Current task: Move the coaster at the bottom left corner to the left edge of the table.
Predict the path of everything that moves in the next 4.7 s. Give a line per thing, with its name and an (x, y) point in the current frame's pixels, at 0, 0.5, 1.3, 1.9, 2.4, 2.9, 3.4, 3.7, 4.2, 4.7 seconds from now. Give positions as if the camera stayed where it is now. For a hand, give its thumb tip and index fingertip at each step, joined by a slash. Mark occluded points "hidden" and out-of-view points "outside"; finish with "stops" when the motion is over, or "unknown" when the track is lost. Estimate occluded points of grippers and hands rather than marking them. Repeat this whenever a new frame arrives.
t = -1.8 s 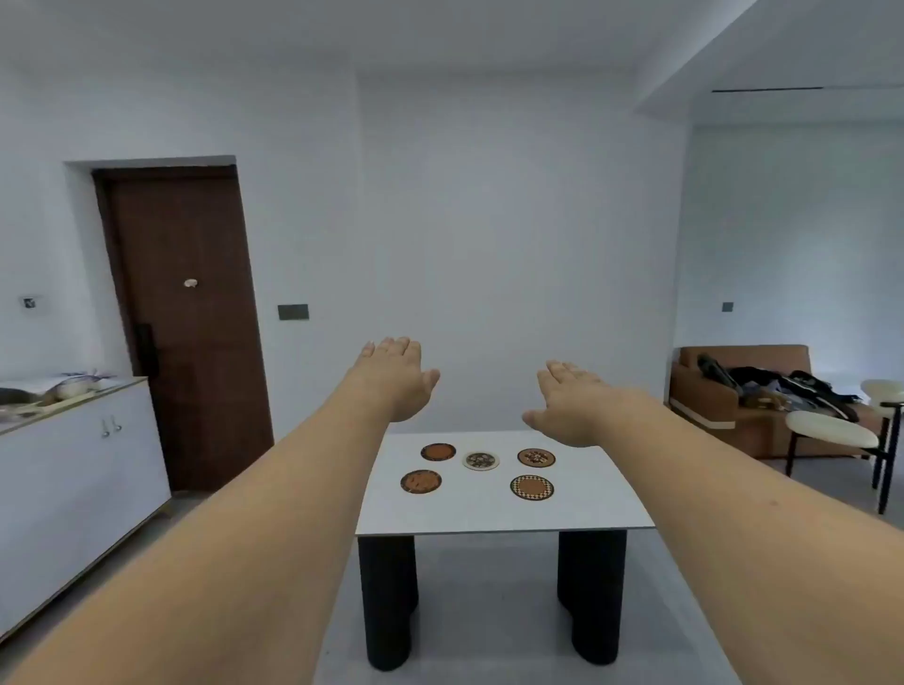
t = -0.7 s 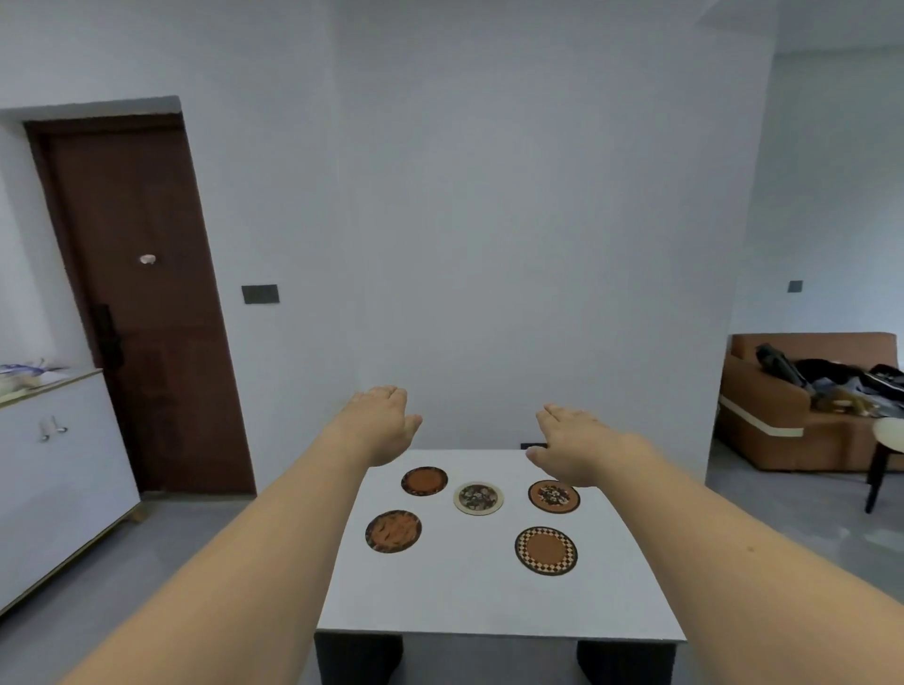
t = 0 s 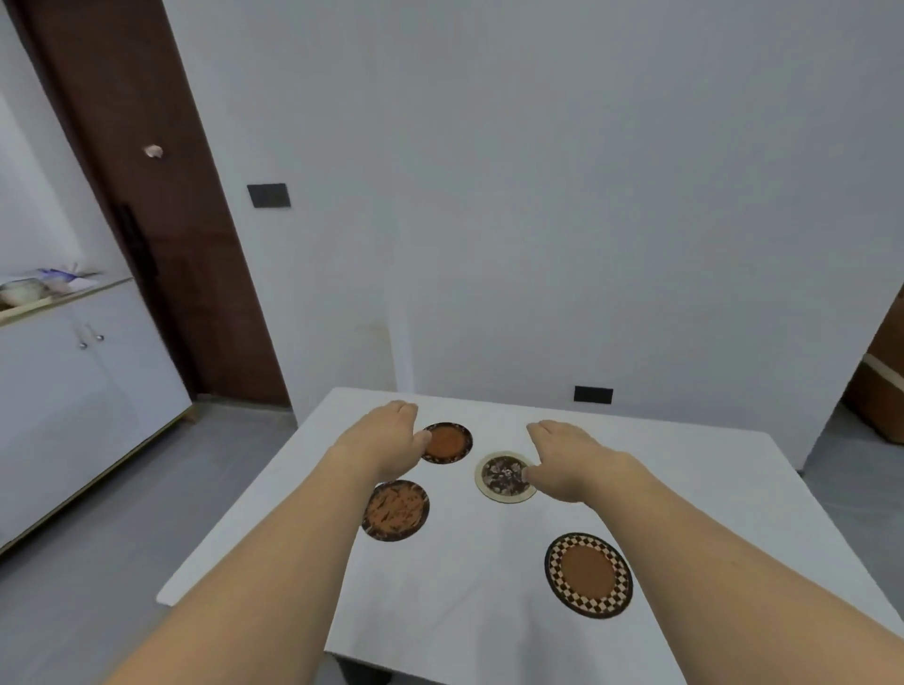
brown coaster with branch pattern: (394, 510) (394, 510) (397, 507) (398, 511) (392, 505) (338, 477) (295, 471) (295, 467) (295, 463) (301, 451)
left hand: (425, 427)/(411, 403) (379, 438)/(372, 426) (383, 493)/(377, 483) (384, 511)/(363, 497) (358, 493)/(359, 497) (304, 468)/(306, 472) (267, 462)/(267, 463) (269, 459)/(271, 459) (269, 456)/(271, 457) (276, 445)/(279, 446)
right hand: (526, 461)/(532, 427) (454, 452)/(460, 431) (426, 496)/(431, 488) (425, 499)/(427, 497) (425, 493)/(421, 492) (368, 461)/(368, 463) (323, 459)/(324, 462) (325, 456)/(324, 457) (325, 455)/(321, 456) (330, 442)/(328, 443)

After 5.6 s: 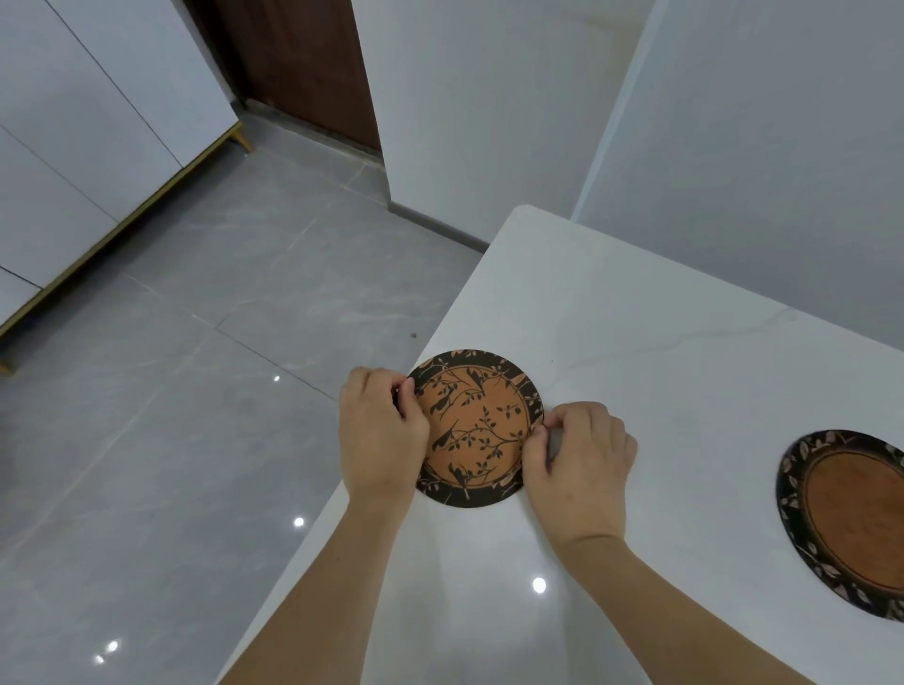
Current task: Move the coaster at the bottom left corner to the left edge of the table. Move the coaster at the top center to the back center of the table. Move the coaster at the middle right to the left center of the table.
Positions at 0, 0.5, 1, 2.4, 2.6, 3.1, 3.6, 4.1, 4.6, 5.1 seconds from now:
plain brown coaster with dark leafy rim: (864, 521) (864, 521) (864, 521) (867, 523) (866, 521) (855, 413) (838, 403) (836, 402) (828, 399) (865, 403)
left hand: (405, 384)/(408, 389) (406, 386)/(408, 387) (406, 387)/(406, 390) (832, 497)/(791, 460) (818, 495)/(799, 470) (827, 346)/(803, 354) (807, 335)/(797, 351) (808, 333)/(799, 348) (802, 334)/(793, 338) outside
right hand: (546, 434)/(549, 433) (548, 432)/(553, 430) (555, 435)/(554, 433) outside outside outside outside outside outside outside

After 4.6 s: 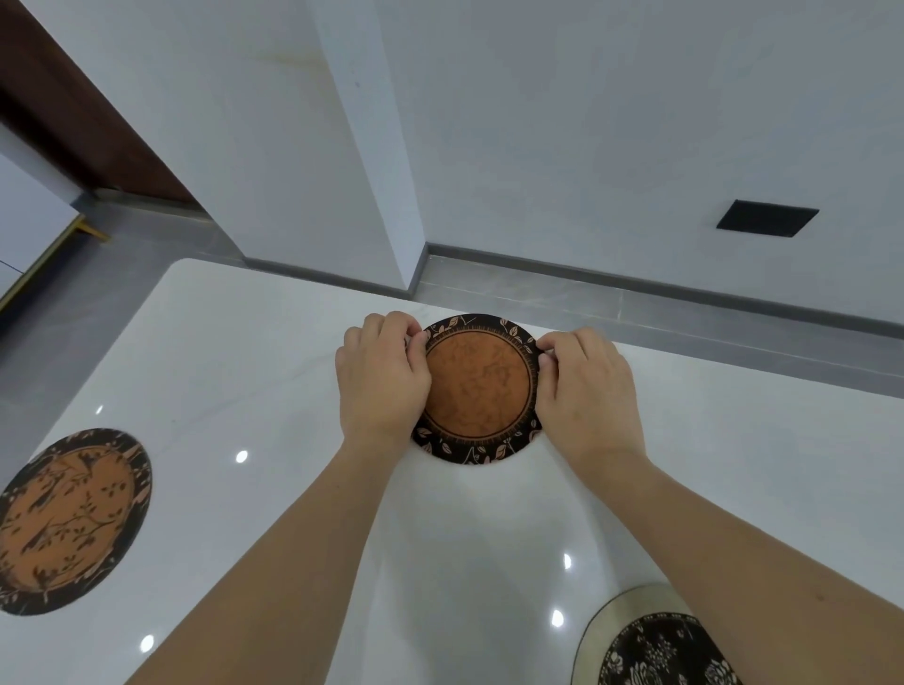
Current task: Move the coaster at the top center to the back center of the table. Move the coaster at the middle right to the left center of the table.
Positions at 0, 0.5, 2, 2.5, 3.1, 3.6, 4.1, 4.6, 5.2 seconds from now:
cream-rimmed dark floral coaster: (664, 657) (664, 657) outside (435, 521) (436, 528) (438, 526) (372, 664) outside outside
left hand: (413, 332)/(415, 337) (493, 517)/(502, 511) outside (319, 568)/(321, 580) (321, 553)/(319, 566) (326, 547)/(322, 565) outside outside outside
right hand: (550, 357)/(543, 352) (691, 537)/(669, 520) outside (505, 571)/(499, 510) (520, 567)/(533, 561) (506, 555)/(512, 544) outside outside outside

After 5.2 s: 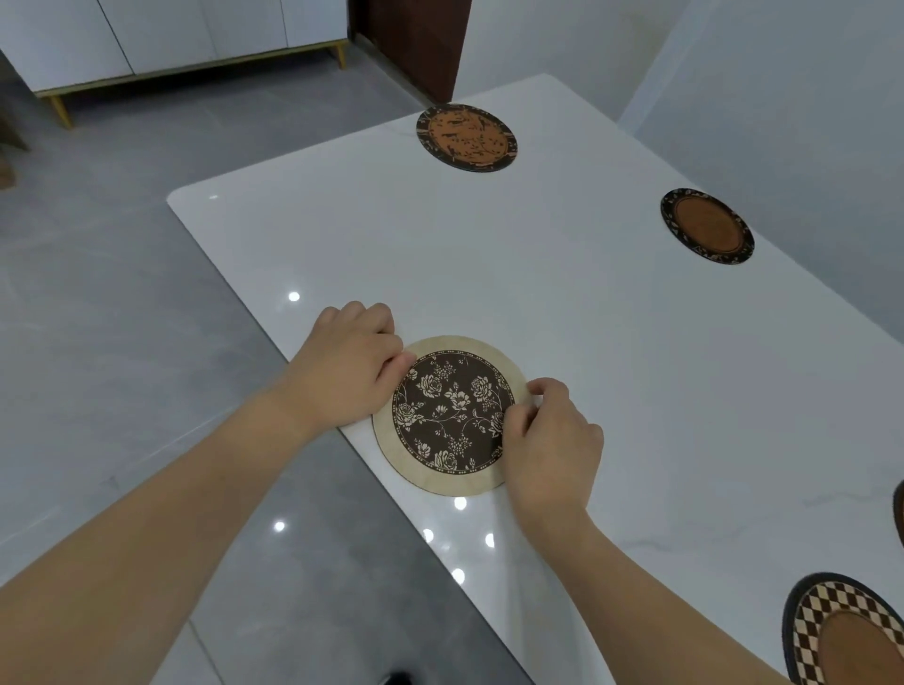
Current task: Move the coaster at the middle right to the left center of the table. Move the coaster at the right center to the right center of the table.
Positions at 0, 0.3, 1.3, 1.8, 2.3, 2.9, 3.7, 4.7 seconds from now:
brown coaster with black floral center: (900, 508) (900, 508) (900, 508) (900, 508) (900, 508) outside outside outside
left hand: (408, 350)/(381, 371) (401, 358)/(377, 376) (388, 358)/(399, 321) (630, 357)/(619, 295) outside/(897, 444) outside outside outside/(901, 516)
right hand: (529, 401)/(526, 392) (525, 409)/(524, 398) (521, 402)/(536, 368) (760, 453)/(784, 401) outside outside outside outside

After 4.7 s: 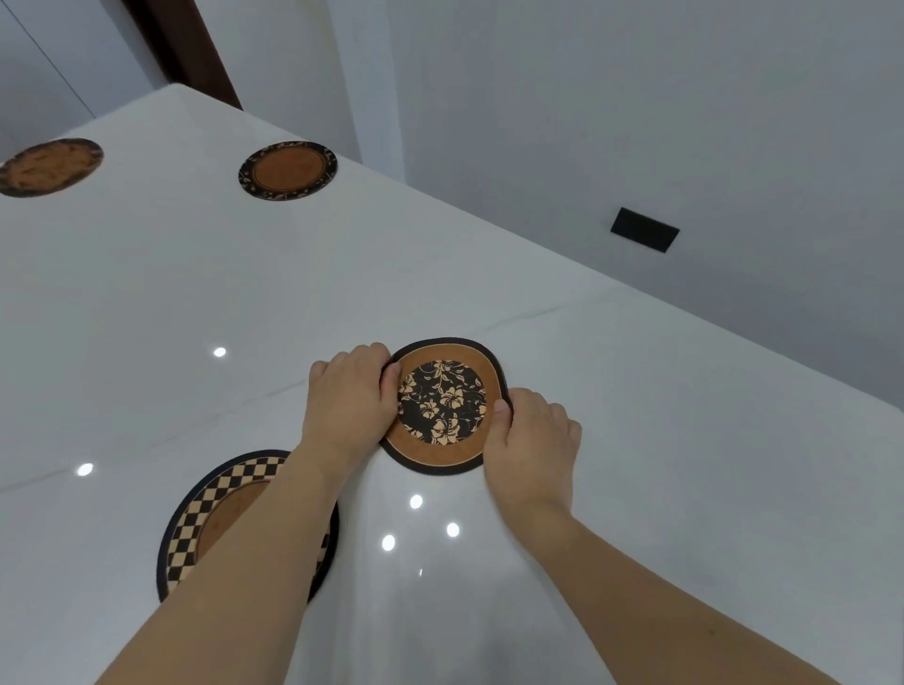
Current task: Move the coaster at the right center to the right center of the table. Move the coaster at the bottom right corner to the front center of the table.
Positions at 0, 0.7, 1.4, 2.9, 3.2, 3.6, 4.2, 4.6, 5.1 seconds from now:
brown coaster with black floral center: (442, 404) (629, 339) (624, 345) (623, 347) (628, 341) stops
brown coaster with checkered border: (246, 537) (246, 537) (246, 537) (246, 537) (246, 537) (246, 537) (260, 539) (268, 542) (553, 486)
left hand: (388, 362)/(383, 378) (577, 316)/(567, 331) (578, 315)/(578, 336) (586, 300)/(553, 283) (570, 331)/(553, 308) (291, 469)/(266, 440) (199, 547)/(179, 518) (187, 544)/(180, 515) (489, 426)/(489, 428)
right hand: (504, 401)/(498, 416) (689, 319)/(681, 308) (686, 323)/(675, 311) (685, 316)/(673, 303) (687, 328)/(685, 308) (422, 473)/(419, 443) (331, 531)/(323, 481) (337, 526)/(336, 488) (639, 496)/(631, 474)

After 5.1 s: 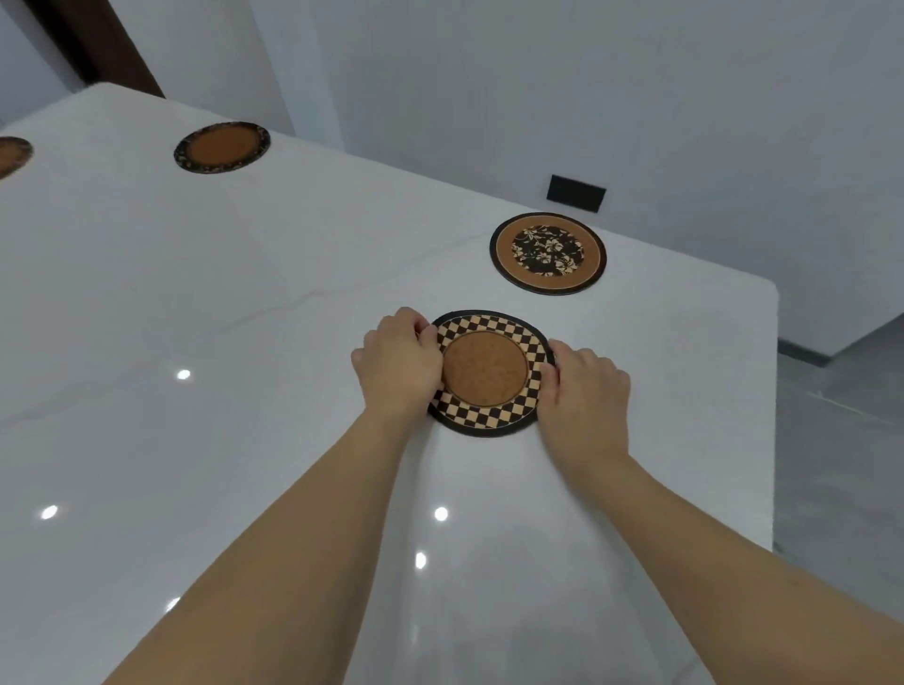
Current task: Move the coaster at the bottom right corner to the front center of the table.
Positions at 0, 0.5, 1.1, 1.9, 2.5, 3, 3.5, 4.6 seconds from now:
brown coaster with checkered border: (484, 371) (490, 367) (471, 396) (352, 563) outside stops
left hand: (421, 324)/(423, 330) (425, 328)/(425, 334) (402, 350)/(399, 359) (254, 504)/(264, 517) (160, 635)/(162, 655) (163, 645)/(153, 673) (166, 643)/(150, 675) (157, 643)/(155, 563)
right hand: (554, 363)/(549, 352) (564, 364)/(559, 347) (545, 389)/(531, 390) (441, 576)/(447, 576) outside outside outside (331, 680)/(360, 554)

